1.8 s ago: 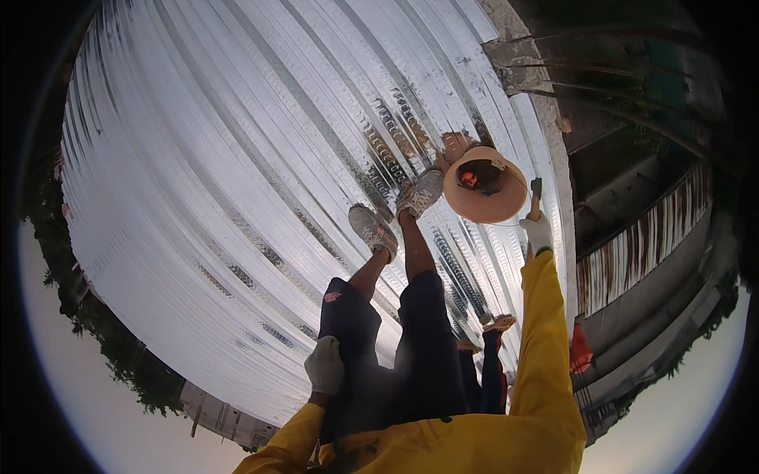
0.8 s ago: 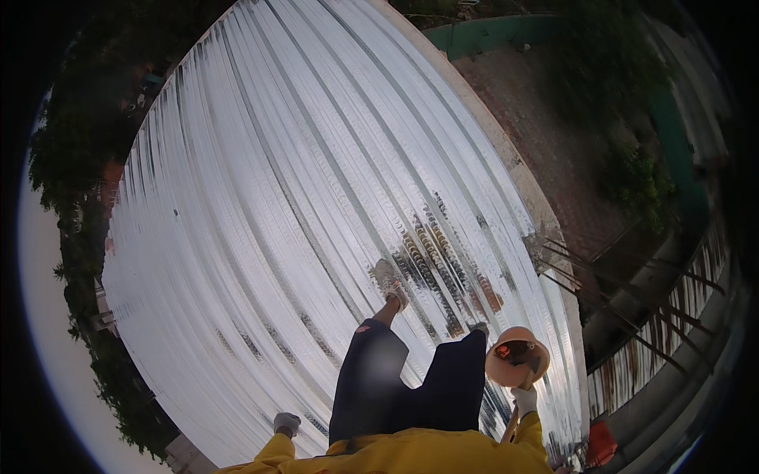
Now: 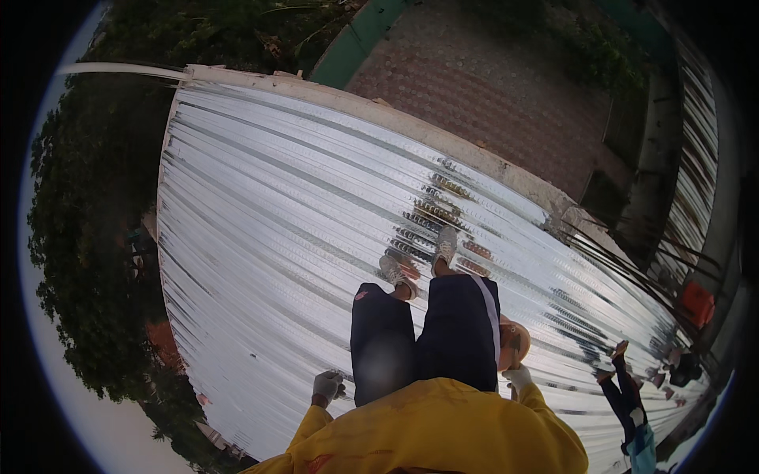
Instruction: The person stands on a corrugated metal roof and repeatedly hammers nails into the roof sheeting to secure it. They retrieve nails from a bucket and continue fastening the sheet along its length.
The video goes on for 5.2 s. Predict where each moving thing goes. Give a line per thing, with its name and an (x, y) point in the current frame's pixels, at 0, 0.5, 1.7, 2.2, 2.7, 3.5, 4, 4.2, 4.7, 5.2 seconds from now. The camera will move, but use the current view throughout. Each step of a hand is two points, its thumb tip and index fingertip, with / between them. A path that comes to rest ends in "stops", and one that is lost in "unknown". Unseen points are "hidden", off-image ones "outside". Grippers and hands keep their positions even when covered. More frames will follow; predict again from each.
wooden-handled hatchet: (515, 361) (452, 345) (401, 313) (391, 242) (393, 204) (425, 205) (473, 206) (477, 199) (471, 188) (471, 183)
orange plastic bucket: (511, 344) (451, 307) (414, 288) stops
left hand: (341, 376)/(342, 377) (211, 225)/(212, 227) (298, 88)/(295, 90) (311, 82)/(307, 84) (347, 83)/(345, 85) (445, 158)/(446, 157) (453, 180)/(463, 182) (452, 180)/(462, 182) (452, 180)/(463, 182) (454, 163)/(458, 164)
right hand: (501, 375)/(505, 368) (437, 342)/(442, 344) (392, 314)/(398, 316) (399, 240)/(396, 234) (395, 199)/(391, 196) (425, 206)/(423, 202) (472, 202)/(478, 217) (478, 192)/(484, 209) (470, 182)/(480, 198) (470, 178)/(476, 189)

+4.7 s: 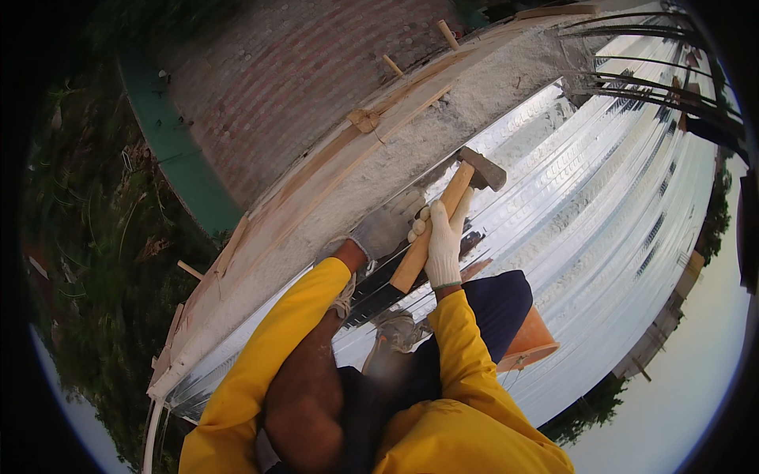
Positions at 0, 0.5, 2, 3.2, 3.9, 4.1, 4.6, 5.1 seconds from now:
wooden-handled hatchet: (447, 204) (438, 198) (483, 179) (518, 199) (493, 190) (507, 197) (514, 193) (539, 218)
left hand: (409, 224)/(422, 202) (377, 203)/(383, 193) (477, 128)/(478, 126) (468, 128)/(472, 128) (465, 128)/(467, 127) (471, 129)/(468, 126) (449, 141)/(462, 117) (434, 148)/(436, 130)
right hand: (439, 206)/(471, 191) (431, 202)/(448, 186) (467, 187)/(461, 186) (494, 206)/(496, 205) (476, 192)/(478, 194) (480, 198)/(478, 199) (482, 194)/(483, 194) (498, 197)/(496, 198)

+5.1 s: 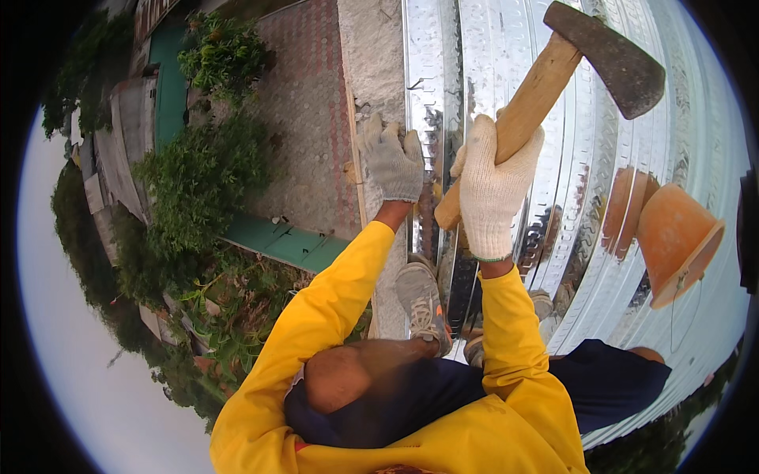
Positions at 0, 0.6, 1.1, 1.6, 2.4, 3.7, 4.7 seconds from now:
wooden-handled hatchet: (540, 95) (451, 128) (446, 117) (464, 109) (440, 135) (548, 78) (497, 148)
right hand: (460, 133)/(475, 128) (439, 152)/(460, 144) (435, 153)/(454, 141) (452, 147)/(468, 139) (445, 154)/(464, 143) (453, 152)/(473, 136) (471, 178)/(478, 173)

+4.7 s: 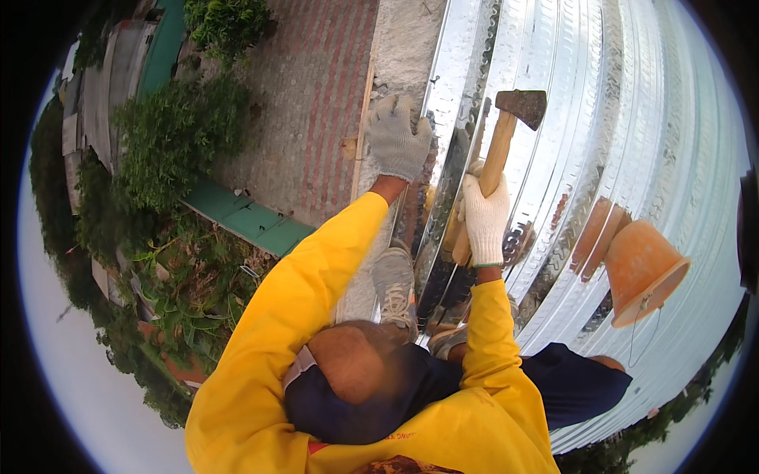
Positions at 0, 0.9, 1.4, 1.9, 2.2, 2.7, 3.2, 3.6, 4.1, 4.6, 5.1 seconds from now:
wooden-handled hatchet: (498, 154) (490, 156) (478, 154) (462, 158) (492, 125) (493, 89) (508, 55) (474, 125) (490, 110) (504, 121) (504, 123)
steel nail: (434, 81) (440, 83) (438, 87) (434, 78) (434, 78) (434, 78) (434, 78) (434, 78) (434, 78) (434, 78) (459, 53)
left hand: (423, 118)/(407, 98) (433, 81)/(430, 79) (428, 77)/(420, 76) (423, 134)/(398, 108) (424, 133)/(394, 108) (424, 135)/(395, 109) (420, 134)/(396, 109) (412, 136)/(397, 112) (408, 139)/(396, 114) (424, 115)/(415, 92) (449, 72)/(438, 70)
right hand: (469, 176)/(475, 173) (463, 178)/(466, 175) (463, 175)/(470, 170) (488, 171)/(491, 156) (522, 138)/(518, 121) (487, 113)/(496, 101) (496, 58)/(499, 60) (504, 159)/(501, 128) (529, 130)/(527, 113) (485, 147)/(491, 141) (486, 142)/(488, 139)

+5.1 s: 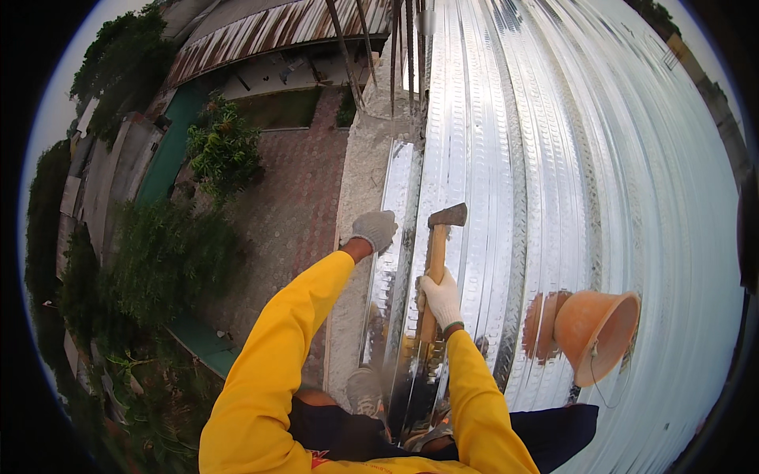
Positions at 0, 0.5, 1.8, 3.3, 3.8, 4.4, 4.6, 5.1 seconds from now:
wooden-handled hatchet: (436, 261) (434, 258) (418, 252) (419, 263) (421, 254) (414, 262) (424, 272) (432, 279)
orange plastic bucket: (596, 335) (596, 335) (604, 337) (588, 357) stops
steel nail: (392, 216) (406, 195) hidden hidden hidden hidden hidden hidden
left hand: (395, 229)/(387, 228) (398, 188)/(396, 191) (601, 300)/(609, 287) (573, 357)/(570, 356) (604, 335)/(599, 353) (599, 366)/(595, 370) (594, 371)/(596, 371) (464, 189)/(463, 182)
right hand: (424, 278)/(426, 276) (422, 277)/(423, 275) (406, 273)/(412, 268) (415, 276)/(420, 271) (410, 275)/(416, 272) (406, 284)/(411, 281) (410, 293)/(411, 289) (414, 297)/(418, 295)

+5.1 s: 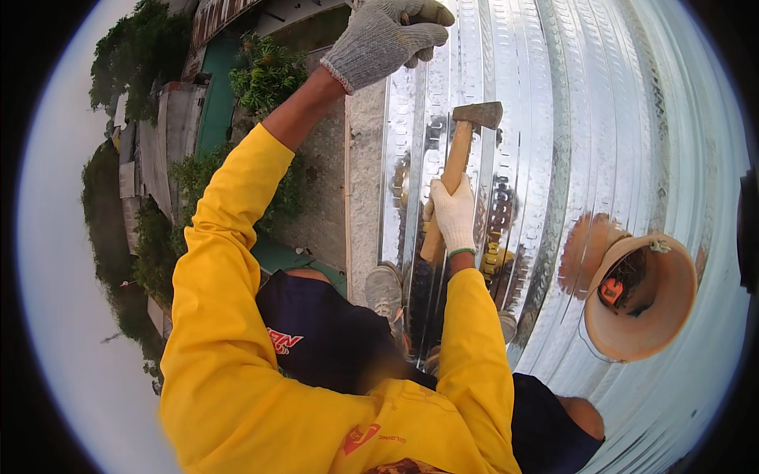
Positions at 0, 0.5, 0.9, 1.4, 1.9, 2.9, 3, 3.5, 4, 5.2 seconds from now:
wooden-handled hatchet: (455, 164) (462, 167) (465, 168) (443, 166) (403, 147) (414, 136) (420, 123) (419, 110) (436, 96) (419, 119)
steel nail: hidden (386, 93) (387, 105) (380, 112) (379, 114) stops
left hand: (445, 39)/(448, 34) (397, 93)/(400, 92) (402, 105)/(405, 105) (402, 119)/(400, 115) (404, 119)/(403, 114) (405, 130)/(394, 109) (403, 149)/(376, 127) (400, 166)/(358, 155) (400, 167)/(364, 155) (402, 169)/(366, 156)
right hand: (434, 184)/(441, 182) (441, 184)/(448, 183) (442, 185)/(450, 185) (422, 188)/(438, 179) (398, 169)/(415, 156) (403, 164)/(423, 155) (402, 159)/(422, 149) (398, 152)/(418, 145) (401, 148)/(425, 140) (390, 157)/(411, 148)

